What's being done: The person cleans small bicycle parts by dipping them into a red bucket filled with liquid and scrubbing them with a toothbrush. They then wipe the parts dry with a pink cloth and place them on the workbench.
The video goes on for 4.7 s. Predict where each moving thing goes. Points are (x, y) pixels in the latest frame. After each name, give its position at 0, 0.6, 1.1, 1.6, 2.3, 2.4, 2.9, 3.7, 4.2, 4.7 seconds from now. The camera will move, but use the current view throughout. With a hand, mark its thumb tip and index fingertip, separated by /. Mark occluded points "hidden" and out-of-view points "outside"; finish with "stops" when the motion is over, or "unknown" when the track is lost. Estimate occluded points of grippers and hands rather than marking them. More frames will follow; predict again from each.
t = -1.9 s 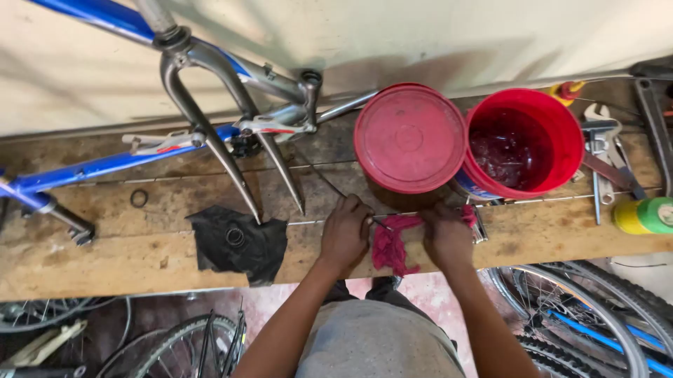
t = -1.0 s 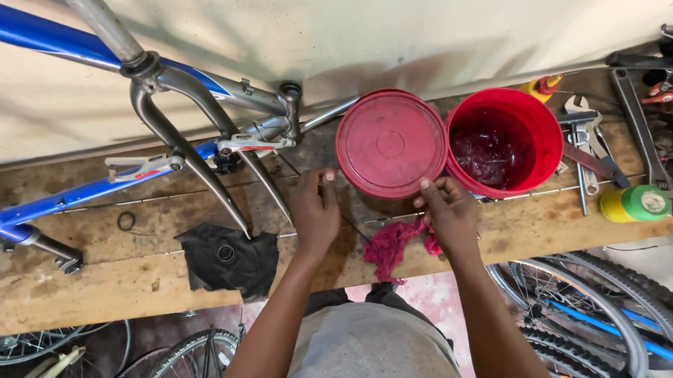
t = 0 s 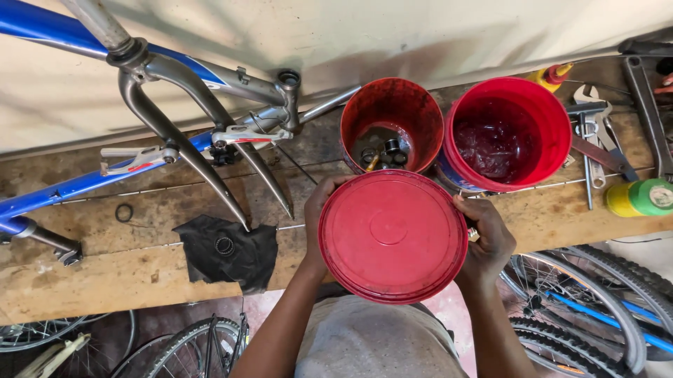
round red bucket lid: (392, 236) (446, 246) (494, 253) (522, 254) (592, 162) (584, 163) (565, 158) stops
small grimy red bucket: (391, 128) (391, 128) (391, 128) (391, 128) (391, 128) (391, 128) (391, 128) (394, 158) (399, 162) (398, 165)
yellow toothbrush: (372, 163) (372, 163) (372, 163) (372, 163) (372, 163) (372, 163) (372, 163) (372, 163) (376, 179) (402, 174)
left hand: (347, 185)/(357, 179) (384, 201)/(399, 192) (427, 219)/(435, 209) (441, 227)/(448, 217) (391, 216)/(394, 212) (382, 212)/(385, 207) (343, 179)/(346, 178) (361, 194)/(344, 175) (364, 203)/(347, 181) (367, 209)/(349, 193)
right hand: (444, 211)/(455, 200) (494, 222)/(503, 210) (533, 234)/(535, 223) (570, 267)/(550, 244) (602, 177)/(590, 172) (568, 181)/(557, 180) (546, 196)/(545, 198) (408, 219)/(407, 213) (362, 194)/(371, 188) (407, 195)/(418, 185)

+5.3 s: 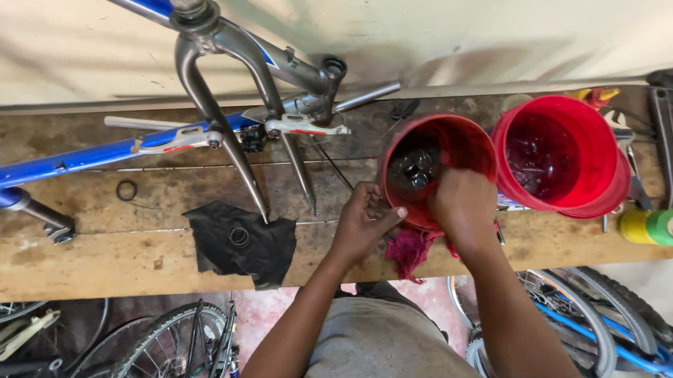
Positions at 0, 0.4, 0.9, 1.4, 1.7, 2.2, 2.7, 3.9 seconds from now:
yellow toothbrush: (432, 182) (425, 181) (416, 180) (441, 177) (458, 176) (456, 184) hidden (419, 185)
right hand: (440, 186)/(447, 192) (446, 192)/(451, 192) (419, 180)/(421, 182) (437, 205)/(437, 202) (473, 188)/(466, 181) (472, 198)/(466, 191) (429, 173)/(426, 166) (431, 191)/(417, 183)

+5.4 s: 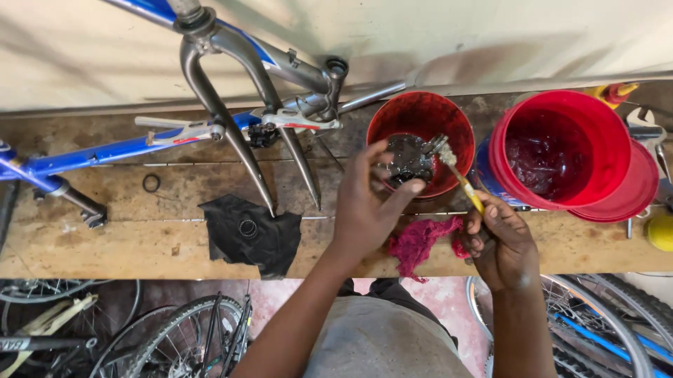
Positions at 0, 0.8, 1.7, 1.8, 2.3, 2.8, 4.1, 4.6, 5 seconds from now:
small grimy red bucket: (420, 144) (420, 144) (420, 144) (420, 144) (420, 144) (420, 144) (394, 177) (389, 183) (385, 183)
yellow toothbrush: (463, 182) (462, 183) (460, 172) (463, 166) (442, 161) (447, 167) hidden hidden hidden
small metal bearing ring: hidden (427, 146) (420, 143) (420, 144) (417, 153) (404, 141) (394, 210) (380, 213) (371, 202)
left hand: (420, 186)/(384, 146) (420, 156)/(418, 132) (415, 145)/(408, 124) (415, 145)/(409, 125) (419, 145)/(414, 132) (405, 137)/(404, 119) (402, 208)/(406, 198) (383, 210)/(387, 198) (372, 199)/(373, 185)
right hand: (491, 210)/(476, 193) (488, 207)/(472, 191) (491, 198)/(481, 181) (494, 195)/(486, 178) (457, 191)/(452, 167) (462, 189)/(452, 168) (413, 201)/(419, 204) (390, 197)/(393, 197) (405, 192)/(410, 194)

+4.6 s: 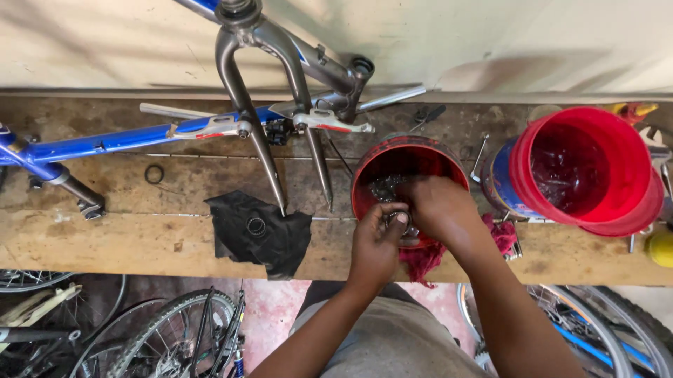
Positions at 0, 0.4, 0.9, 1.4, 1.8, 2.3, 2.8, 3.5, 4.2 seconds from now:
small grimy red bucket: (410, 191) (408, 191) (412, 147) stops
yellow toothbrush: hidden hidden (463, 188) (456, 182) (446, 182) (453, 173) (446, 155) (442, 153) (446, 149)
small metal bearing ring: (396, 219) (388, 208) (404, 167) (411, 153) (405, 148) (413, 143) (415, 139) (416, 147) (417, 148)
left hand: (401, 217)/(404, 205) (389, 205)/(391, 191) (401, 166)/(407, 152) (399, 146)/(417, 141) (401, 143)/(410, 135) (407, 141)/(417, 142) (417, 145)/(420, 137) (415, 147)/(421, 150) (421, 148)/(429, 144)
right hand: (408, 204)/(410, 204) (426, 201)/(430, 203) (492, 214)/(488, 197) (481, 207)/(473, 196) (466, 204)/(461, 196) (470, 191)/(461, 181) (459, 170)/(456, 164) (451, 165)/(450, 162) (459, 160)/(455, 160)

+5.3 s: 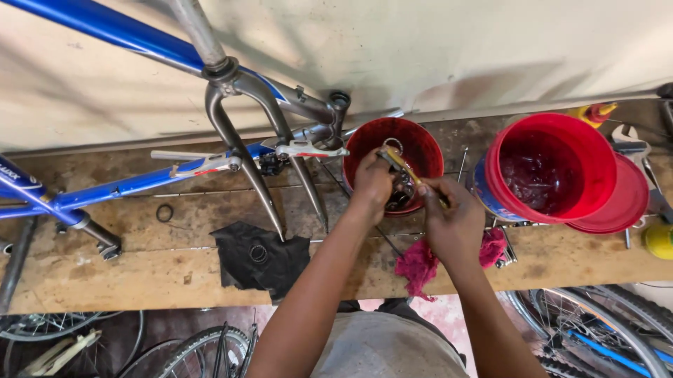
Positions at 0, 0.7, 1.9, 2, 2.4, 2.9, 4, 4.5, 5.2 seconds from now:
red bucket with blue label: (547, 168) (547, 168) (547, 168) (547, 168) (547, 168) (568, 172) outside outside (663, 133)
yellow toothbrush: (409, 173) (415, 162) (412, 178) (416, 178) (421, 172) (426, 176) (420, 166) (417, 165) (415, 171)
small metal bearing ring: (391, 148) (397, 155) (390, 159) (393, 160) (400, 154) (405, 159) (403, 154) (401, 151) (400, 159)
left hand: (385, 157)/(398, 155) (399, 158)/(410, 155) (398, 160)/(408, 158) (402, 160)/(412, 159) (405, 152)/(414, 151) (409, 156)/(418, 155) (405, 151)/(412, 150) (402, 151)/(411, 149) (408, 158)/(417, 160)
right hand: (422, 187)/(417, 184) (426, 177)/(422, 172) (512, 212)/(477, 215) (532, 217)/(492, 217) (543, 207)/(512, 218) (575, 228)/(542, 236) outside outside (429, 198)/(424, 185)

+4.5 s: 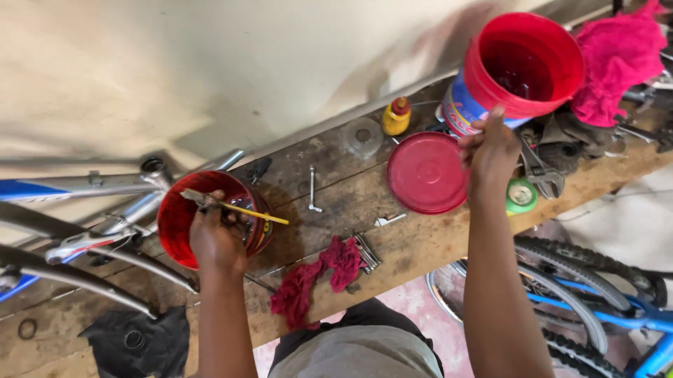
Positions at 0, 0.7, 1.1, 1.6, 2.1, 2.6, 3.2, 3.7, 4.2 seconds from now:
small grimy red bucket: (213, 220) (213, 220) (213, 220) (225, 237) (226, 235) (253, 235) (218, 228) stops
red bucket with blue label: (515, 73) (479, 99) stops
yellow toothbrush: (236, 208) (215, 221) (213, 208) hidden hidden hidden (266, 230) (254, 225) (249, 218)
small metal bearing ring: (210, 202) (211, 209) (188, 212) (188, 222) (212, 210) (243, 221) (221, 220) (211, 222) (214, 228)
left hand: (213, 201)/(222, 196) (217, 207)/(228, 206) (190, 218)/(201, 214) (193, 227)/(211, 225) (216, 217)/(230, 222) (246, 230)/(260, 223) (231, 224)/(246, 220) (227, 225)/(230, 217) (232, 225)/(229, 220)
right hand: (502, 111)/(473, 126) (220, 249)/(213, 237) (234, 224)/(225, 210) (282, 247)/(291, 248) (290, 224)/(298, 233) (281, 233)/(287, 230) (285, 237)/(277, 224) (276, 245)/(267, 228) (274, 223)/(258, 213)

